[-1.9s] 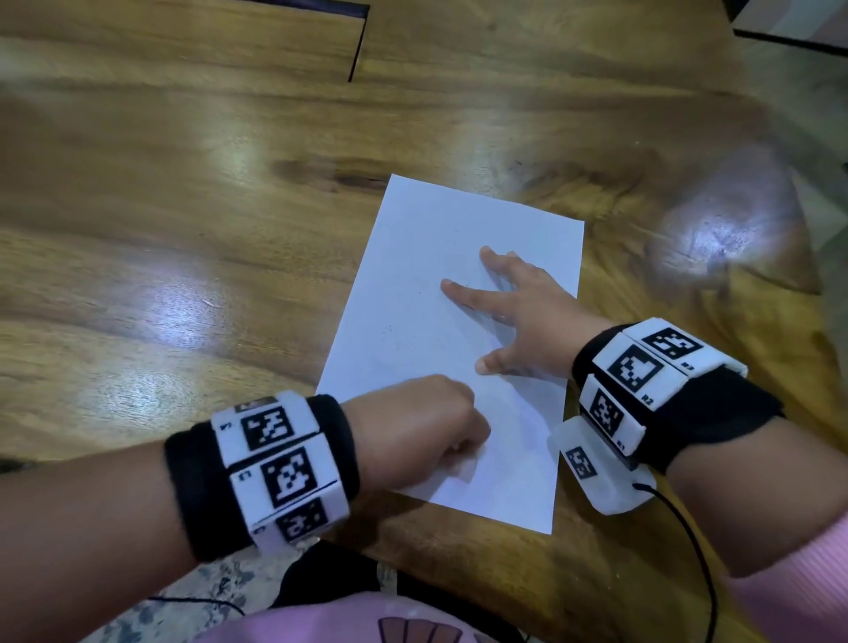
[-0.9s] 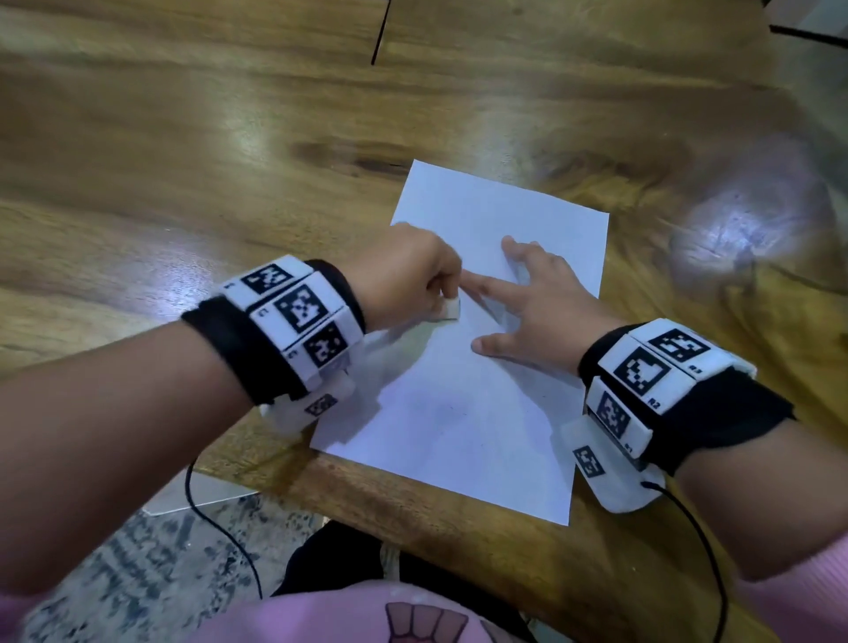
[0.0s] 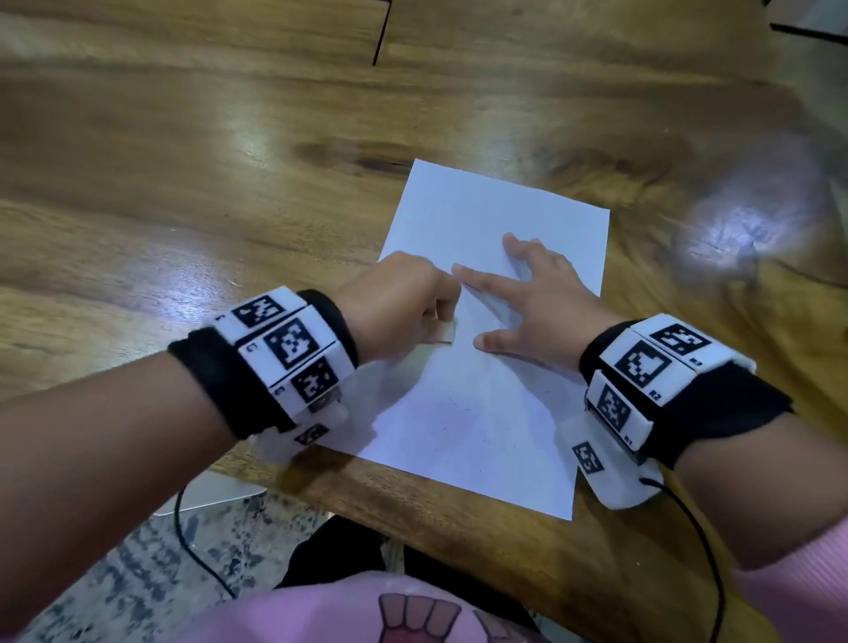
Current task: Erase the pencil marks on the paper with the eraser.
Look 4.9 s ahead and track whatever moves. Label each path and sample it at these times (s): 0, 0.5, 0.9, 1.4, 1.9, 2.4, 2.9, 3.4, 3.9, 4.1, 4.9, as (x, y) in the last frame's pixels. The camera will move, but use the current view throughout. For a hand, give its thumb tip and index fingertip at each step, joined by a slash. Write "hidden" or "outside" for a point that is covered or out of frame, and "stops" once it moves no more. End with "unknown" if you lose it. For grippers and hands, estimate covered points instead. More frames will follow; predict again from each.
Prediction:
small white eraser: (441, 333) (455, 346) (458, 350) (426, 397) (397, 377) (392, 394) (389, 377) (387, 407) (404, 419) (425, 344) (429, 434)
left hand: (445, 328)/(441, 324) (459, 344)/(450, 345) (462, 345)/(454, 346) (429, 392)/(427, 388) (402, 375)/(381, 377) (408, 397)/(384, 396) (401, 377)/(376, 377) (399, 411)/(377, 410) (410, 418)/(397, 419) (434, 342)/(426, 338) (436, 437)/(422, 435)
right hand: (469, 336)/(454, 258) (469, 336)/(453, 260) (468, 337)/(452, 259) (452, 346)/(431, 261) (445, 358)/(432, 259) (446, 358)/(432, 259) (444, 367)/(433, 259) (444, 367)/(433, 260) (444, 369)/(433, 261) (442, 367)/(432, 261) (474, 364)/(459, 255)

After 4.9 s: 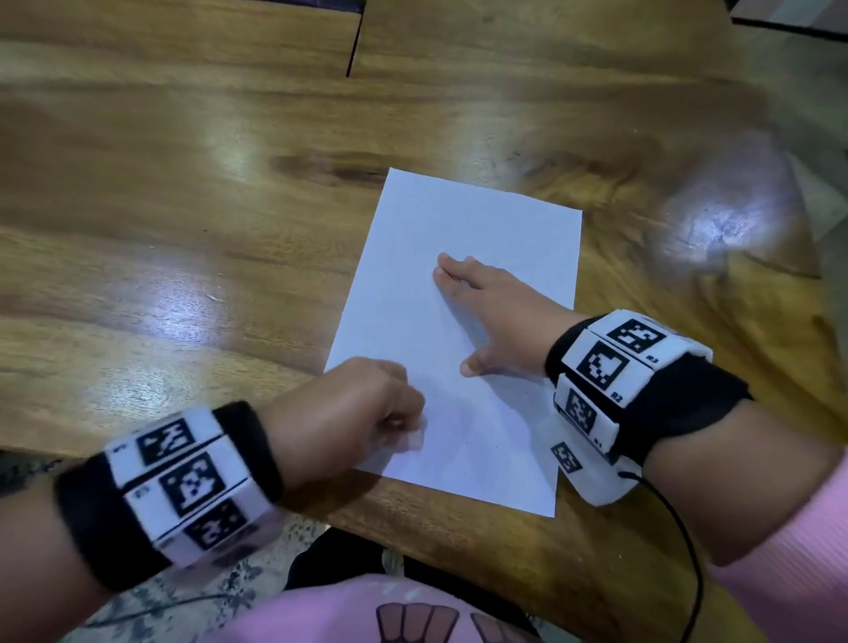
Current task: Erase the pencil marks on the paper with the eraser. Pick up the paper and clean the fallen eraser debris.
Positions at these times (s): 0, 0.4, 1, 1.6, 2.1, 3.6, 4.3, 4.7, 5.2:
small white eraser: (411, 439) (408, 433) (416, 431) (416, 412) (368, 413) (329, 223) stops
white sheet of paper: (456, 326) (456, 326) (456, 326) (456, 326) (456, 326) (456, 326) (447, 356) (443, 367) (305, 408)
left hand: (418, 441)/(403, 440) (411, 430)/(398, 432) (421, 422)/(411, 419) (414, 410)/(404, 409) (382, 415)/(360, 414) (323, 239)/(332, 211) (351, 438)/(348, 350) (295, 462)/(288, 420) (208, 517)/(185, 450)
right hand: (455, 367)/(436, 261) (457, 366)/(435, 260) (456, 368)/(454, 249) (455, 367)/(448, 253) (452, 367)/(416, 271) (514, 274)/(553, 205) (533, 252)/(545, 232) (560, 264)/(565, 256) (473, 262)/(482, 252)

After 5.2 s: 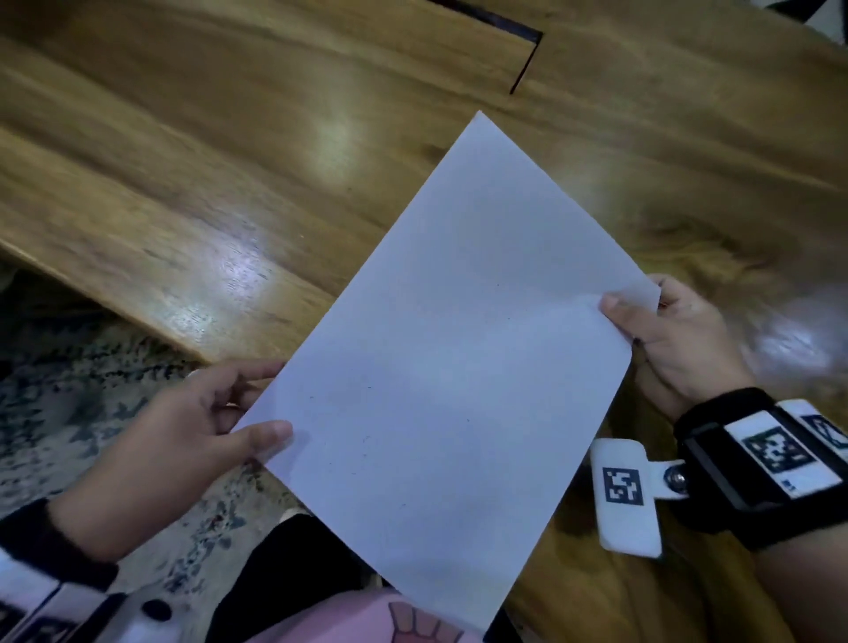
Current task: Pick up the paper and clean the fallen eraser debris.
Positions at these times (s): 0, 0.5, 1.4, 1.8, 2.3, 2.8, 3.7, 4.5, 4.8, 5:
white sheet of paper: (453, 371) (223, 387) (64, 534) (161, 498) (169, 487) (145, 490) (141, 477) (131, 491) (127, 484) (131, 495)
left hand: (302, 443)/(296, 375) outside/(5, 396) outside (73, 556)/(82, 539) (88, 529)/(98, 510) (91, 520)/(102, 503) (87, 510)/(97, 493) (77, 526)/(86, 503) (66, 529)/(81, 503) (65, 533)/(77, 510)
right hand: (601, 294)/(617, 287) (374, 307)/(376, 295) (238, 425)/(234, 415) (279, 425)/(274, 417) (269, 420)/(268, 396) (195, 471)/(208, 441) (233, 464)/(237, 438) (228, 443)/(246, 418) (215, 456)/(227, 434) (223, 429)/(228, 400)

